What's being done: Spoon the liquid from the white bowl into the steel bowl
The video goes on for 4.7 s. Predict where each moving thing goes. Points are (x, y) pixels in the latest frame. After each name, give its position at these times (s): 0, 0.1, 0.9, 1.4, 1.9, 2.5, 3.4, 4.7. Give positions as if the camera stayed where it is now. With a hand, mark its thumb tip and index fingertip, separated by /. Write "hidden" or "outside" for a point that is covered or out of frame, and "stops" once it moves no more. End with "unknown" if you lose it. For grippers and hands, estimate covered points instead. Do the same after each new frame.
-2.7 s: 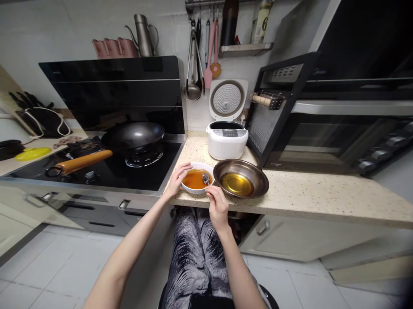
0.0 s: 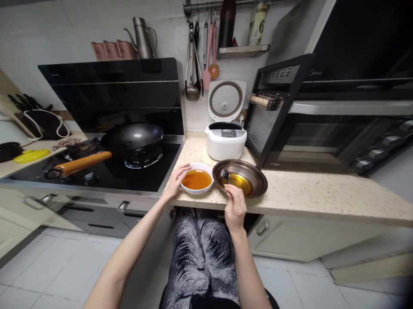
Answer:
metal spoon: (228, 181) (228, 181) (205, 184) (205, 183) (209, 181) (221, 176) (230, 181) (208, 183)
right hand: (230, 194)/(223, 189) (231, 194)/(224, 190) (209, 191)/(203, 189) (215, 190)/(210, 190) (220, 190)/(215, 189) (233, 185)/(228, 183) (231, 197)/(222, 190) (214, 195)/(208, 194)

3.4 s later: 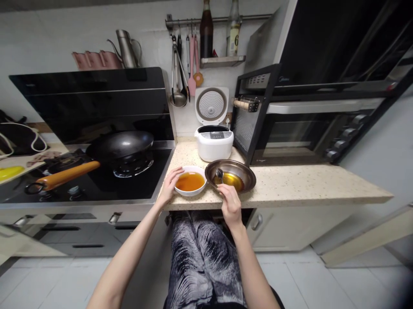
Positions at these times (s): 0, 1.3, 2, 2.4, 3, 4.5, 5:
metal spoon: (221, 179) (201, 183) (197, 184) (197, 183) (196, 182) (197, 184) (200, 184)
right hand: (224, 195)/(214, 189) (208, 194)/(201, 194) (202, 190)/(197, 191) (203, 190)/(197, 190) (204, 188)/(198, 189) (204, 190)/(199, 191) (207, 189)/(202, 190)

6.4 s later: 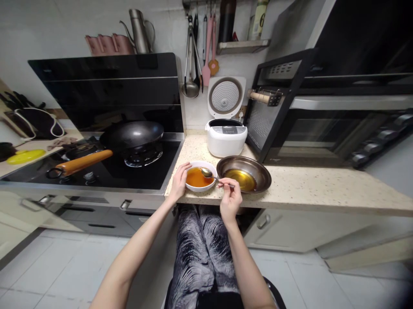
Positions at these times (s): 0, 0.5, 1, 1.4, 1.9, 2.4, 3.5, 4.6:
metal spoon: (213, 177) (226, 174) (235, 176) (235, 177) (232, 178) (227, 176) (208, 179) (216, 177)
right hand: (227, 183)/(221, 183) (242, 180)/(236, 179) (246, 184)/(242, 182) (241, 188)/(235, 184) (235, 192)/(226, 186) (234, 190)/(229, 188) (217, 185)/(214, 186) (229, 184)/(224, 184)

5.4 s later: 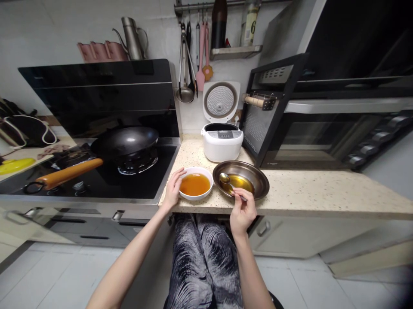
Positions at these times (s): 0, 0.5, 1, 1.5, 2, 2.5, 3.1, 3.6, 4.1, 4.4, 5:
metal spoon: (230, 184) (227, 185) (223, 185) (206, 191) (204, 190) (206, 190) (207, 187) (212, 185) (228, 184) stops
right hand: (238, 195)/(235, 193) (230, 198)/(223, 195) (232, 200)/(229, 198) (214, 198)/(210, 200) (213, 197)/(210, 196) (211, 195)/(207, 196) (219, 195)/(214, 196) (225, 195)/(220, 196) (240, 194)/(235, 194) (238, 196)/(232, 194) (235, 198)/(229, 195)

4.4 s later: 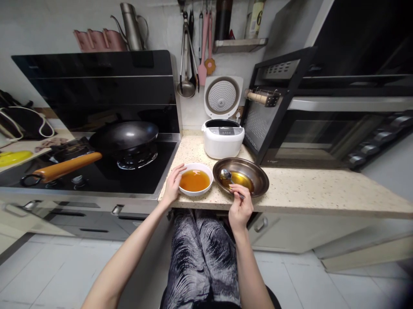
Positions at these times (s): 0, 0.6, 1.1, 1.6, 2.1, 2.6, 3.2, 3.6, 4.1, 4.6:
metal spoon: (230, 180) (229, 180) (206, 183) (206, 184) (208, 183) (212, 182) (227, 179) (228, 180) (227, 179) (211, 183)
right hand: (238, 193)/(232, 191) (235, 194)/(229, 192) (213, 194)/(207, 194) (211, 191)/(206, 190) (220, 190)/(214, 191) (225, 191)/(219, 192) (238, 191)/(233, 190) (232, 192)/(226, 190) (230, 193)/(223, 190) (220, 195)/(214, 194)

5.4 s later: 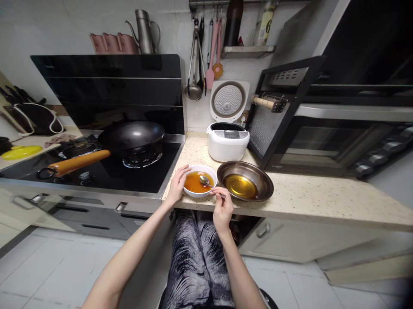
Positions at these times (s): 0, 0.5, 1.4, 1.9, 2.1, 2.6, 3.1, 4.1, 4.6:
metal spoon: (209, 186) (213, 185) (232, 183) (232, 183) (231, 183) (224, 184) (209, 187) (210, 186) (221, 183)
right hand: (219, 193)/(213, 195) (225, 194)/(219, 195) (241, 195)/(235, 194) (234, 196)/(228, 193) (234, 197)/(227, 192) (232, 199)/(226, 196) (216, 195)/(211, 195) (223, 195)/(216, 196) (235, 195)/(229, 195)

